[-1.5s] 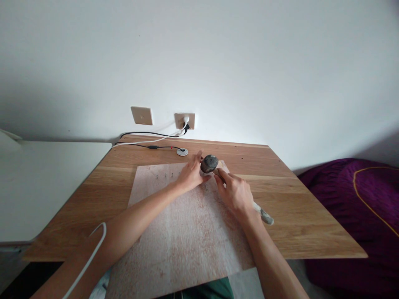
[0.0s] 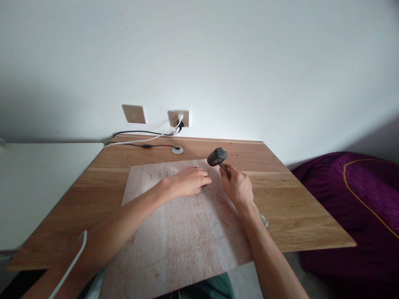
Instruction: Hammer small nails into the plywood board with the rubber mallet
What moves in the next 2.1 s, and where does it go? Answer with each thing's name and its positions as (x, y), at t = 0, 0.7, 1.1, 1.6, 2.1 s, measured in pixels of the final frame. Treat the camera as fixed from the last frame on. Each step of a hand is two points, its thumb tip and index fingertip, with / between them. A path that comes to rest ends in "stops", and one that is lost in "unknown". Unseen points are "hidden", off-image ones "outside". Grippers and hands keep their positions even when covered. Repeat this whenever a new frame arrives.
left hand: (199, 186)/(204, 190) (205, 167)/(211, 170) (204, 167)/(209, 169) (206, 168)/(211, 167) (208, 171)/(213, 159)

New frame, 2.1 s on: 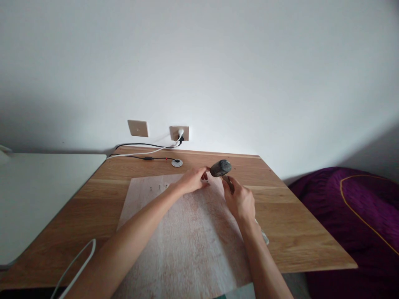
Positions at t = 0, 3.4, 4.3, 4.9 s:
rubber mallet with pale handle: (229, 182) (226, 186) (224, 188) (230, 203)
small metal nail: (208, 177) hidden hidden (201, 185)
right hand: (226, 183)/(225, 179) (221, 186)/(220, 182) (220, 187)/(218, 184) (221, 190)/(219, 190)

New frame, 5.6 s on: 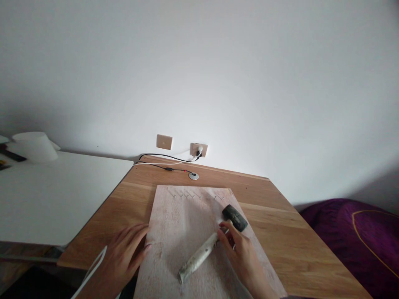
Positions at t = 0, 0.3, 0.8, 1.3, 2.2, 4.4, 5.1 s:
pale plywood board: (201, 243) (202, 241) (254, 236) (288, 239) (197, 244) stops
left hand: (148, 245)/(151, 232) (156, 245)/(157, 231) (217, 235)/(216, 228) (235, 227)/(237, 223) (200, 185)/(200, 189) (168, 179)/(165, 181) (173, 198)/(177, 194)
right hand: (219, 230)/(217, 228) (252, 255)/(249, 239) (317, 276)/(301, 260) unknown

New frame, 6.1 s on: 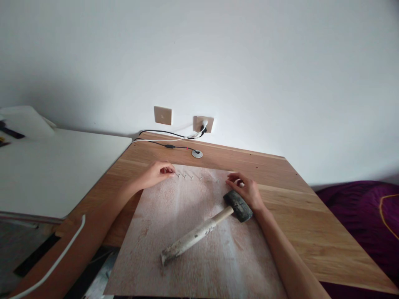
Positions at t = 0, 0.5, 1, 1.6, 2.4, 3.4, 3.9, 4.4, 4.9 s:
small metal nail: (175, 173) (183, 183) (182, 192) stops
small metal nail: (178, 176) (179, 175) (180, 175) (185, 180) (185, 188) stops
small metal nail: (185, 177) (185, 177) (185, 177) (186, 176) (187, 174) (189, 188) stops
small metal nail: (191, 178) (191, 178) (191, 178) (191, 178) hidden (194, 175) (196, 173) (197, 175) (199, 174)
left hand: (175, 174)/(174, 174) (184, 184)/(182, 184) (177, 175)/(183, 177) (186, 181)/(183, 182) (187, 176)/(187, 179) (190, 175)/(195, 179) (193, 177)/(191, 178) (196, 174)/(191, 174) (196, 175)/(194, 177)

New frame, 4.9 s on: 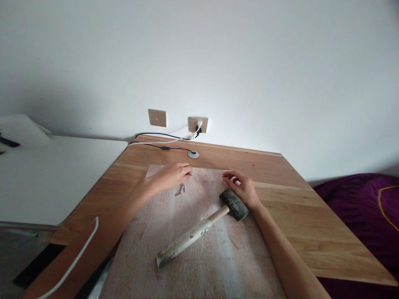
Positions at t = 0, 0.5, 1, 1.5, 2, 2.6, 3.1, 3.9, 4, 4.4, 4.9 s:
small metal nail: (190, 175) (197, 191) stops
small metal nail: hidden hidden (198, 176) (198, 175) (197, 181) (191, 191) stops
small metal nail: hidden hidden hidden hidden hidden (207, 178) (208, 178) (199, 190) stops
left hand: (191, 176)/(189, 178) (195, 179)/(196, 179) (195, 177)/(196, 179) (198, 178)/(195, 178) (198, 179)/(192, 182) (206, 180)/(205, 181) (210, 177)/(205, 177) (213, 178)/(216, 181) (214, 178)/(216, 180) (217, 181)/(214, 178) (214, 188)/(207, 183)

